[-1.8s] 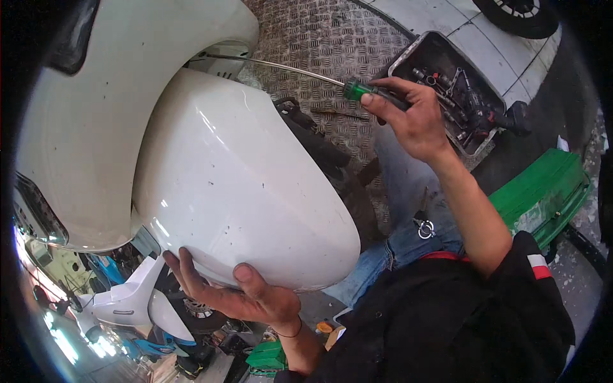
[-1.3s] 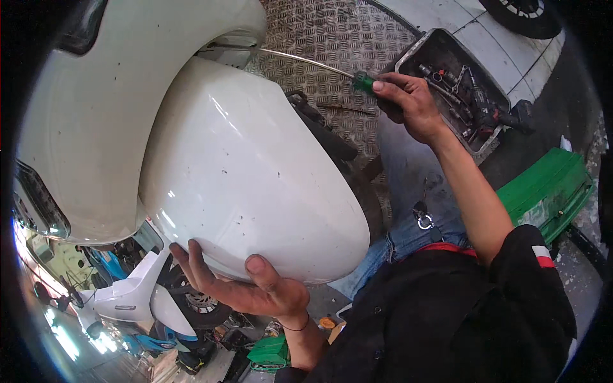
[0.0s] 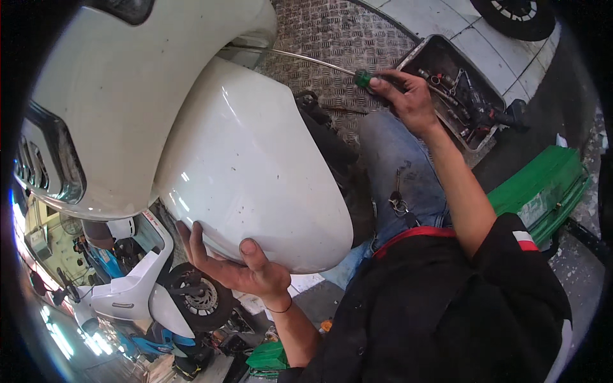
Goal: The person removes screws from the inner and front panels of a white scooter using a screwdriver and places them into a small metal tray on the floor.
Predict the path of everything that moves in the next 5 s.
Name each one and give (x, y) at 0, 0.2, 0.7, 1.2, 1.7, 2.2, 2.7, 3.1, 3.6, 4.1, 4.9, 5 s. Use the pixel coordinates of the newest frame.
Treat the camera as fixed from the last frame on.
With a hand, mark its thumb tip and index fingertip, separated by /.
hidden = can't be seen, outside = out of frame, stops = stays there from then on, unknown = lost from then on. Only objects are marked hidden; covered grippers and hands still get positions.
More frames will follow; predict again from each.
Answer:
green and black handled screwdriver: (363, 79) (358, 81) (320, 121) (308, 113) (291, 101) (310, 104) (297, 116) (278, 80) (344, 68) (342, 84) (267, 140) (268, 155)
white scooter front fender: (251, 172) (251, 172) (251, 172) (251, 172) (251, 171) (238, 175) (227, 197) stops
left hand: (246, 243)/(193, 226) (235, 242)/(190, 224) (237, 240)/(194, 224) (239, 230)/(196, 216) (272, 226)/(214, 227) (310, 240)/(224, 253) (331, 209)/(305, 194) (278, 56)/(279, 44) (296, 51)/(278, 48) (234, 55)/(238, 39) (234, 47)/(241, 30) (235, 45)/(243, 28)
right hand: (371, 82)/(372, 78) (371, 79)/(365, 83) (322, 141)/(342, 117) (313, 115)/(330, 100) (297, 105)/(308, 69) (328, 131)/(352, 87) (317, 142)/(322, 106) (322, 104)/(323, 80) (368, 85)/(366, 61) (372, 109)/(363, 71) (282, 159)/(284, 122) (288, 173)/(288, 142)

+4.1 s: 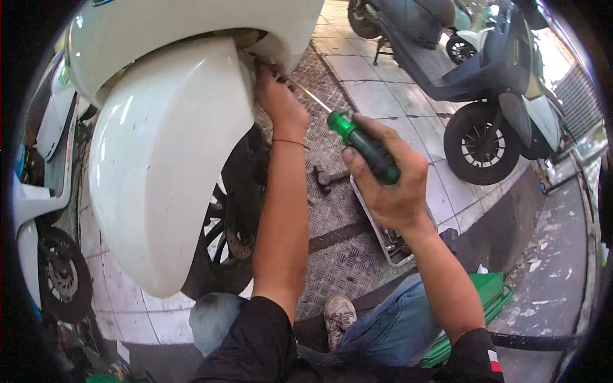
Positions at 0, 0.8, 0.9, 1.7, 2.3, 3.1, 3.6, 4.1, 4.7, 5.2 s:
green and black handled screwdriver: (340, 123) (284, 96) (280, 102) (296, 100) (287, 105) (294, 115) (292, 115) (295, 126) (299, 114) (307, 113)
left hand: (259, 65)/(270, 57) (262, 60)/(276, 55) (265, 60)/(278, 55) (264, 59)/(274, 55) (280, 62)/(288, 60) (275, 61)/(279, 59) (274, 57)/(277, 56) (270, 59)/(272, 58) (275, 55)/(271, 52) (276, 55)/(272, 51)
right hand: (352, 155)/(362, 122) (281, 121)/(308, 93) (280, 133)/(306, 105) (308, 140)/(325, 99) (300, 135)/(310, 98) (297, 151)/(319, 106) (301, 149)/(319, 115) (307, 166)/(304, 128) (307, 144)/(328, 117) (317, 130)/(351, 88)

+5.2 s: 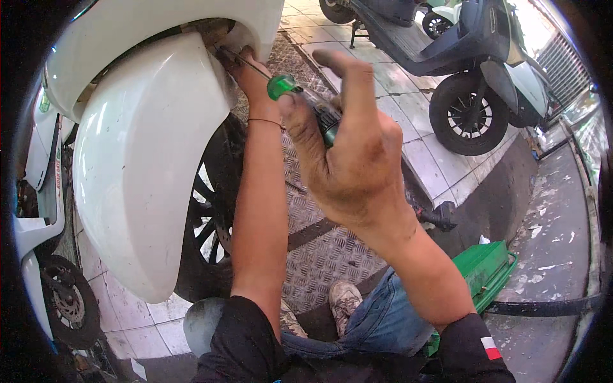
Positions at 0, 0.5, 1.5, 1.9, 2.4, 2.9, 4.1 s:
green and black handled screwdriver: (281, 88) (274, 92) (263, 102) (266, 100) (271, 101) (283, 101) (274, 94)
left hand: (250, 46)/(245, 43) (257, 50)/(254, 46) (252, 56)/(256, 54) (260, 60)/(265, 55) (244, 58)/(250, 49) (234, 55)/(242, 42) (230, 59)/(239, 49)
right hand: (293, 105)/(322, 58) (284, 120)/(311, 70) (278, 136)/(286, 95) (295, 142)/(270, 117) (283, 141)/(281, 105) (297, 138)/(292, 97) (280, 120)/(294, 78)

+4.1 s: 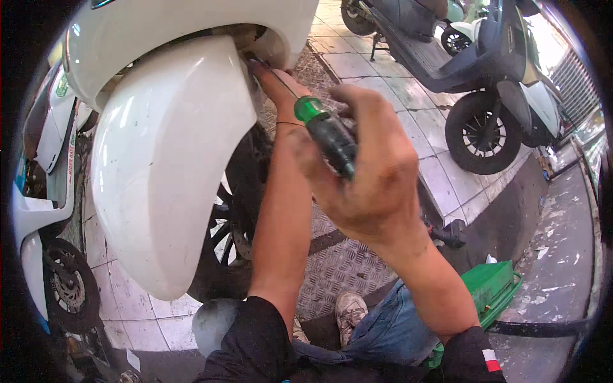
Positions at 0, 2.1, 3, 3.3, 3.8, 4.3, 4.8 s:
green and black handled screwdriver: (309, 109) (314, 112) (323, 111) (316, 116) (373, 115) (382, 170) (348, 155)
left hand: (257, 64)/(266, 55) (259, 55)/(267, 46) (263, 56)/(269, 46) (264, 59)/(270, 51) (285, 78)/(288, 76) (284, 112)/(286, 110) (267, 92)/(271, 87)
right hand: (313, 134)/(330, 96) (335, 143)/(352, 116) (340, 149)/(349, 118) (341, 158)/(341, 129) (407, 141)/(413, 111) (390, 174)/(399, 163) (349, 166)/(354, 157)

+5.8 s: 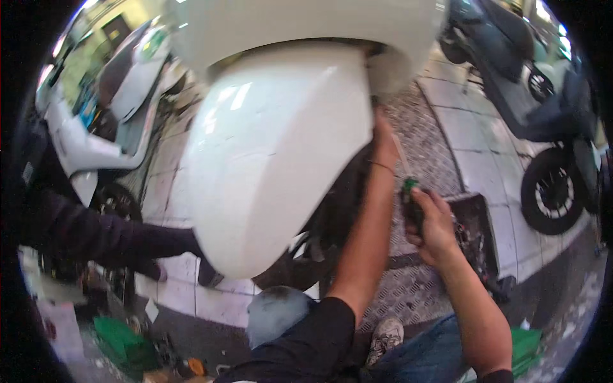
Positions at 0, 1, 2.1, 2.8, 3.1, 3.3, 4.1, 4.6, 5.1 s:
green and black handled screwdriver: (410, 187) (431, 184) (421, 185) (418, 187) (419, 187) (424, 185) (422, 185) (428, 183) (428, 184)
left hand: (381, 101)/(389, 105) (413, 110)/(405, 106) (410, 111)/(411, 112) (401, 111)/(409, 114) (405, 109)/(414, 111) (406, 106)/(415, 109) stops
right hand: (420, 190)/(420, 195) (434, 188)/(433, 190) (428, 185)/(423, 185) (424, 204)/(421, 204) (429, 212)/(425, 204) (444, 209)/(430, 200) (451, 205)/(428, 198) (443, 201)/(433, 194) (447, 201)/(434, 195)

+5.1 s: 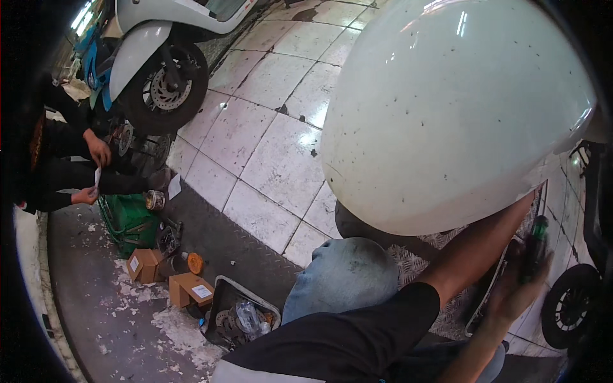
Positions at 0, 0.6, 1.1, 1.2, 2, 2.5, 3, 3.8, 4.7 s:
green and black handled screwdriver: (540, 227) (542, 231) (539, 223) (535, 220) (532, 217) (530, 220) (529, 224) (519, 227) (523, 223)
left hand: (550, 135)/(552, 143) (555, 138)/(557, 145) (540, 134)/(544, 147) (535, 128)/(541, 142) (536, 122)/(541, 143) (531, 123)/(540, 135) (526, 112)/(533, 112) (525, 109)/(532, 109) (532, 110)/(536, 115)
right hand: (544, 255)/(537, 239) (535, 253)/(543, 247) (558, 223)/(543, 212) (555, 207)/(540, 204) (549, 186)/(537, 187) (545, 187)/(534, 186) (541, 179)/(532, 181) (537, 183)/(528, 185) (543, 184)/(535, 192)

